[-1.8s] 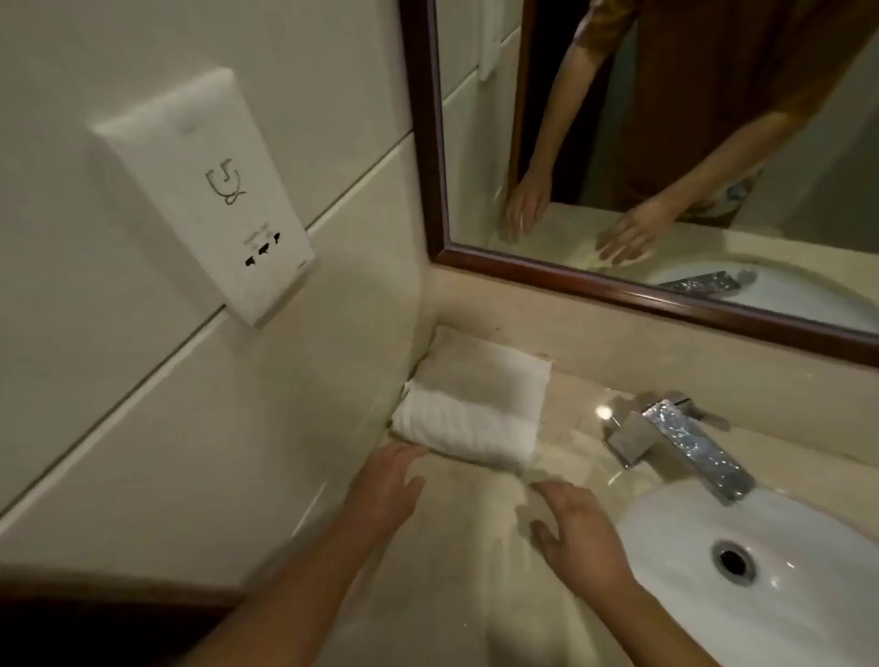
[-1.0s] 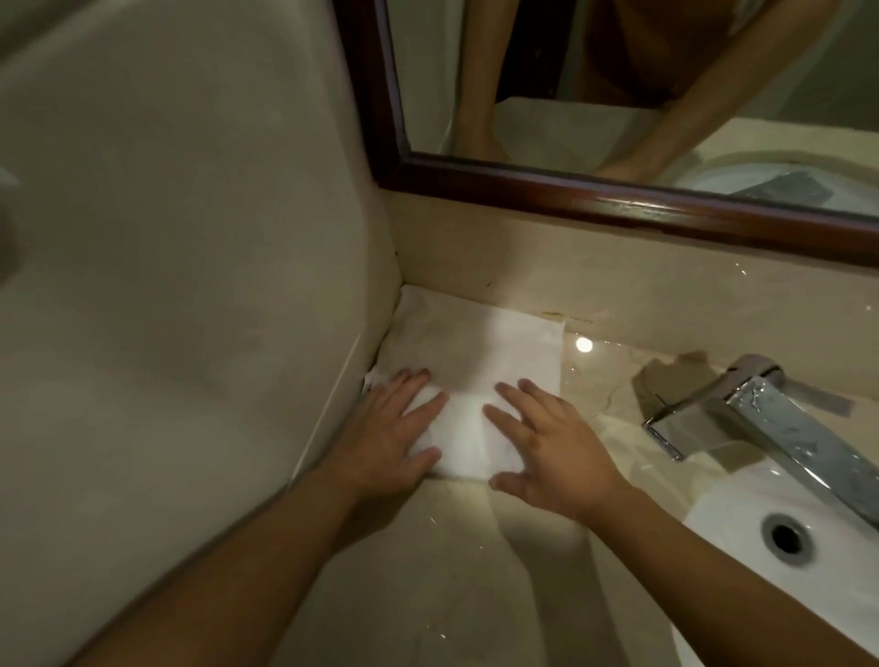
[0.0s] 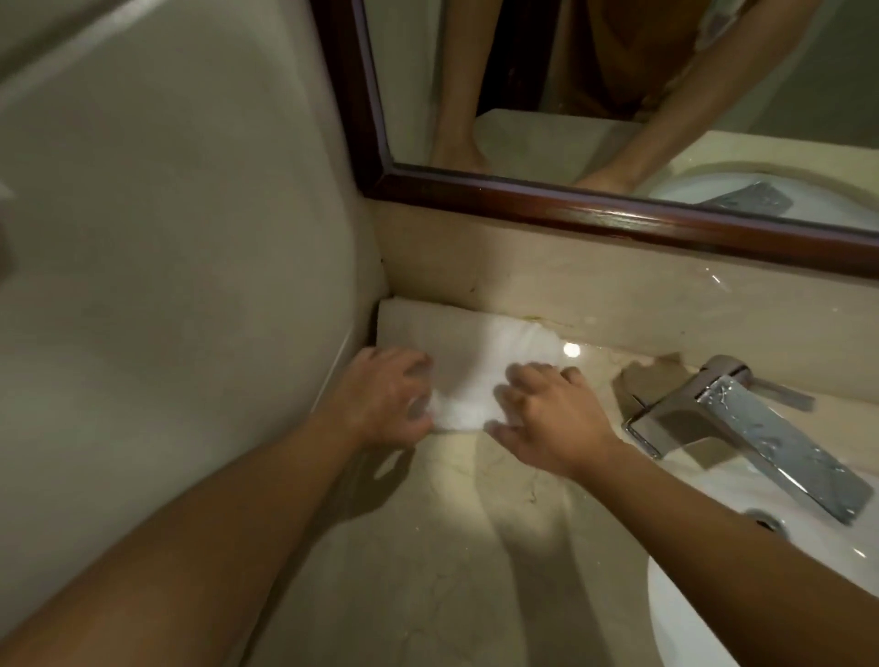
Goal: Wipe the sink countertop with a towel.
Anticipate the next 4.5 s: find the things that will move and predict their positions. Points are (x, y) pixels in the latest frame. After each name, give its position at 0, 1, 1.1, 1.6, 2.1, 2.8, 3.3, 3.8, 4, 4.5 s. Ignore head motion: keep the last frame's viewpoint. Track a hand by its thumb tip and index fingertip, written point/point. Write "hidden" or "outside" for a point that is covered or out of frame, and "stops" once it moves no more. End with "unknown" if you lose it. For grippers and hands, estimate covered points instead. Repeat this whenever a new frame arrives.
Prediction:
white towel: (464, 364) (457, 374) (458, 373) (453, 386) (454, 365) (463, 392) (451, 428) (447, 391) (441, 415) (455, 406)
left hand: (420, 421)/(413, 408) (444, 386)/(439, 346) (448, 380)/(444, 338) (440, 387)/(440, 349) (441, 353)/(447, 306) (457, 381)/(457, 342) (442, 419)/(442, 381) (438, 380)/(441, 343) (434, 407)/(433, 371) (447, 393)/(443, 354)
right hand: (495, 422)/(509, 401) (461, 400)/(473, 361) (461, 391)/(474, 352) (453, 399)/(467, 360) (453, 374)/(465, 329) (466, 403)/(478, 361) (451, 443)/(468, 397) (450, 403)/(465, 362) (446, 431)/(459, 386) (460, 416)/(467, 370)

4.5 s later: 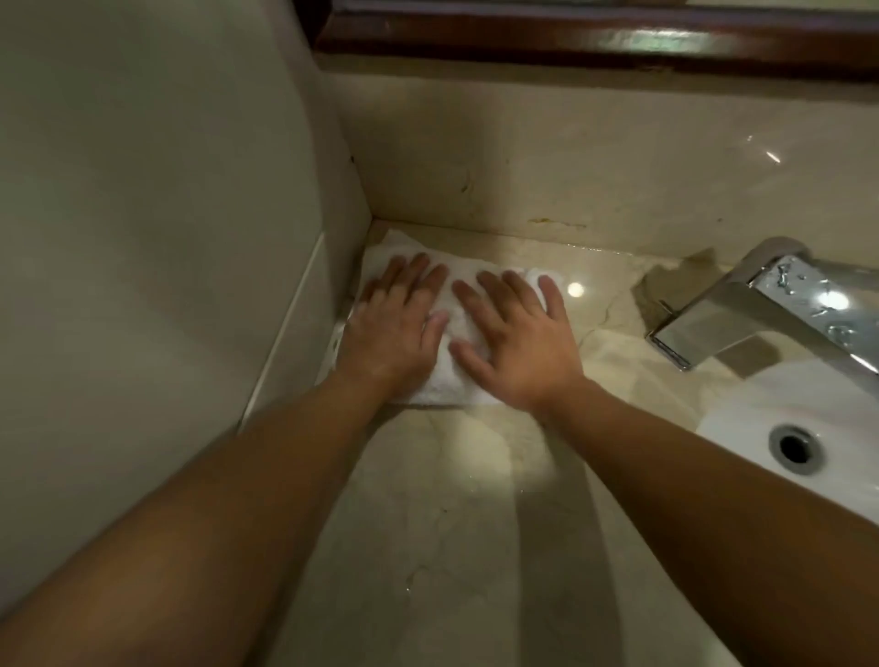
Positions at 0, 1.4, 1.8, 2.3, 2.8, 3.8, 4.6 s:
white towel: (450, 325) (531, 386) (538, 315) (549, 401) (558, 416) (551, 493) (516, 495)
left hand: (441, 313)/(435, 273) (522, 383)/(516, 335) (528, 303)/(530, 255) (538, 392)/(535, 345) (541, 410)/(536, 359) (532, 490)/(533, 428) (496, 498)/(494, 434)
right hand: (457, 338)/(463, 288) (545, 410)/(554, 356) (549, 328)/(558, 272) (565, 423)/(574, 367) (573, 441)/(584, 382) (564, 525)/(572, 453) (530, 531)/(540, 458)

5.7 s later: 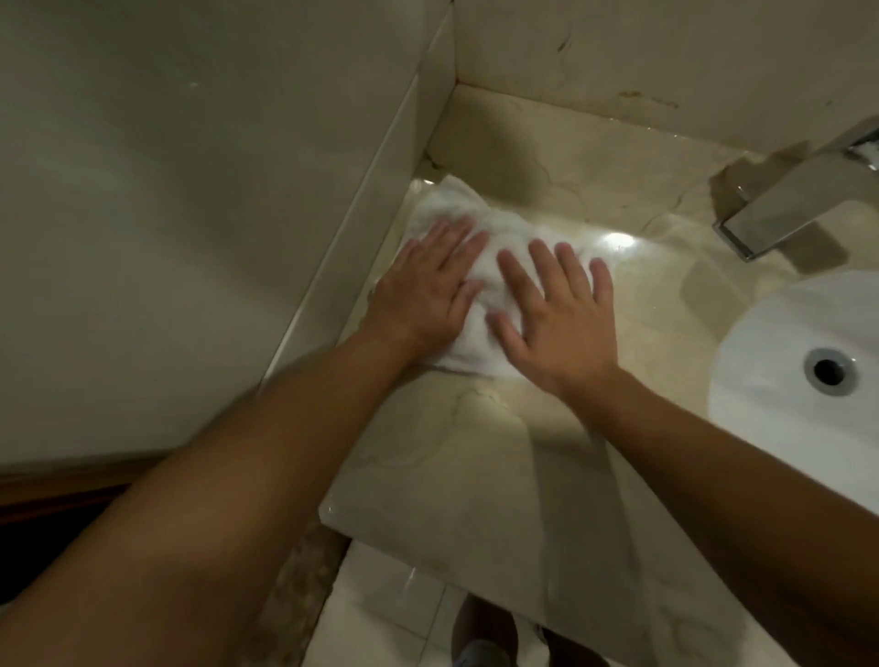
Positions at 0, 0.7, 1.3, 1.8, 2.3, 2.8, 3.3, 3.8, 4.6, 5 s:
white towel: (486, 282) (447, 368) (430, 359) (421, 389) (462, 472) (479, 392) (537, 503) (531, 390) (623, 552) (551, 515)
left hand: (473, 280)/(475, 231) (432, 371)/(427, 324) (417, 367)/(408, 319) (404, 392)/(387, 338) (446, 480)/(426, 430) (465, 397)/(443, 345) (520, 512)/(504, 453) (516, 396)/(511, 344) (614, 548)/(627, 477) (537, 514)/(546, 452)
right hand: (494, 307)/(509, 253) (465, 400)/(469, 339) (447, 390)/(451, 328) (437, 405)/(429, 342) (484, 492)/(474, 429) (497, 406)/(485, 345) (559, 535)/(555, 466) (549, 424)/(556, 364) (635, 579)/(664, 518) (561, 532)/(600, 477)

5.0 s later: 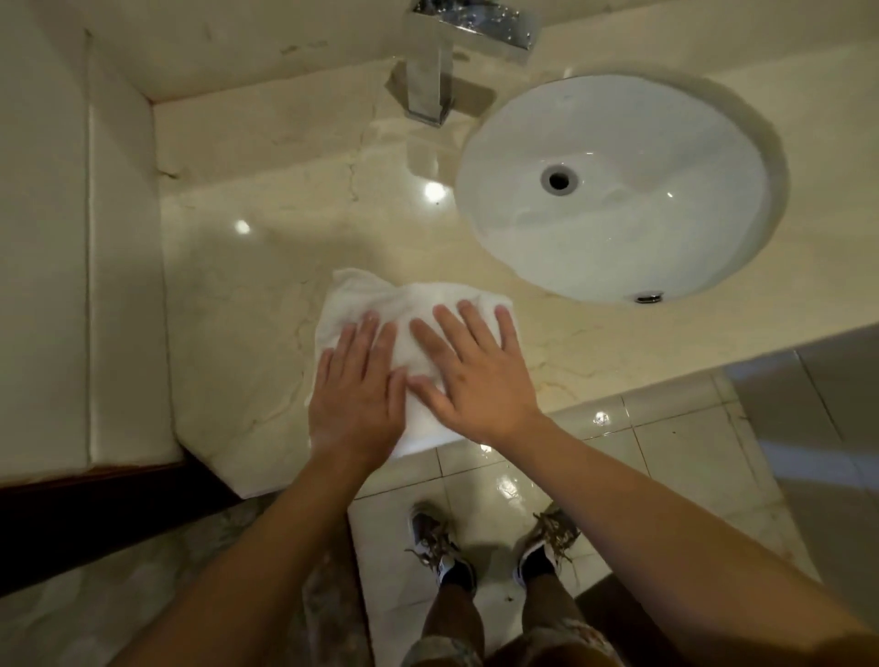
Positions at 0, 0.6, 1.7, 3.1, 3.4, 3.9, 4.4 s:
white towel: (409, 366) (514, 356) (534, 365) (543, 365) (527, 365) (635, 341) (580, 352)
left hand: (397, 371)/(384, 329) (502, 368)/(489, 327) (529, 384)/(509, 337) (508, 408)/(501, 350) (525, 379)/(505, 353) (635, 367)/(627, 308) (581, 385)/(568, 326)
right hand: (417, 369)/(424, 318) (527, 367)/(535, 318) (542, 398)/(549, 332) (601, 400)/(601, 357) (541, 376)/(544, 327) (653, 339)/(650, 294) (596, 359)/(593, 311)

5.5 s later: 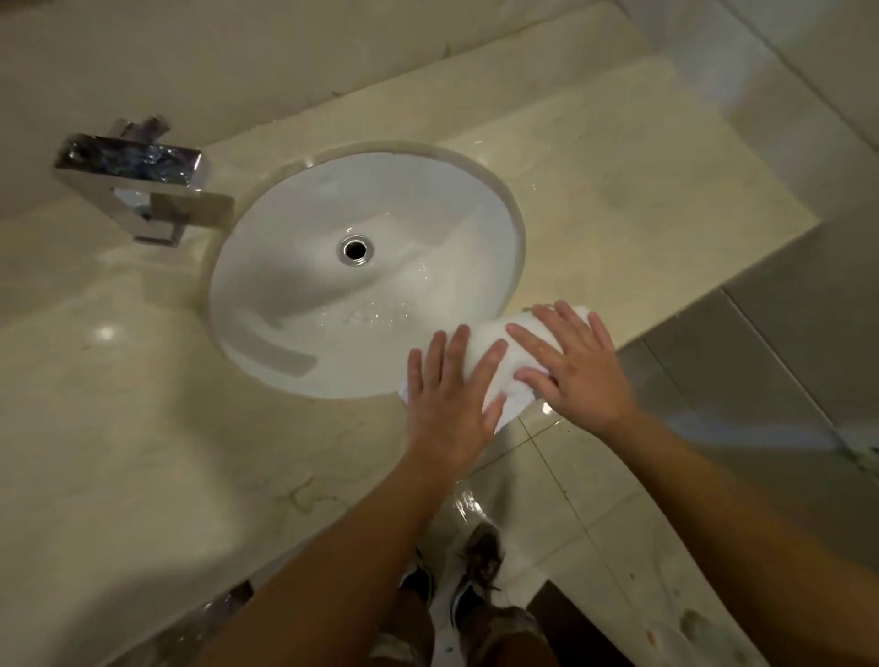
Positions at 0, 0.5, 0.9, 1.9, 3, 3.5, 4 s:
white towel: (504, 369) (492, 374) (594, 318) (619, 282) (676, 259) (630, 244) (628, 233)
left hand: (495, 395)/(490, 341) (488, 405)/(477, 350) (573, 343)/(584, 292) (608, 307)/(607, 264) (668, 275)/(664, 239) (619, 266)/(632, 220) (598, 259)/(611, 188)
right hand: (521, 364)/(516, 323) (505, 371)/(496, 332) (611, 316)/(614, 286) (637, 286)/(638, 252) (694, 260)/(695, 231) (648, 247)/(657, 218) (660, 250)/(659, 202)

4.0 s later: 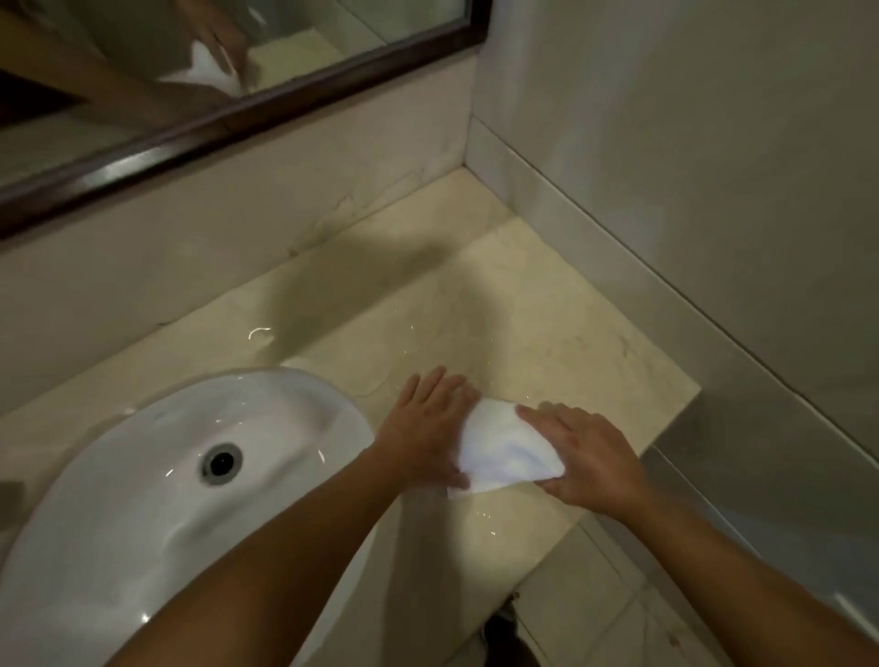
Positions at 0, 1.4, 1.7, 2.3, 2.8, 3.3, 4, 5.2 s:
white towel: (497, 446) (443, 222) (446, 234) (456, 252) (446, 241) (479, 308) (507, 311) (588, 411)
left hand: (470, 477)/(475, 388) (447, 214)/(415, 201) (441, 227)/(416, 215) (448, 240)/(432, 230) (436, 227)/(418, 215) (473, 303)/(455, 285) (503, 307)/(484, 294) (580, 401)/(557, 380)
right hand: (530, 470)/(524, 406) (448, 216)/(451, 204) (453, 219)/(458, 200) (463, 233)/(464, 223) (451, 224)/(449, 207) (495, 300)/(489, 276) (526, 304)/(511, 281) (606, 403)/(593, 371)

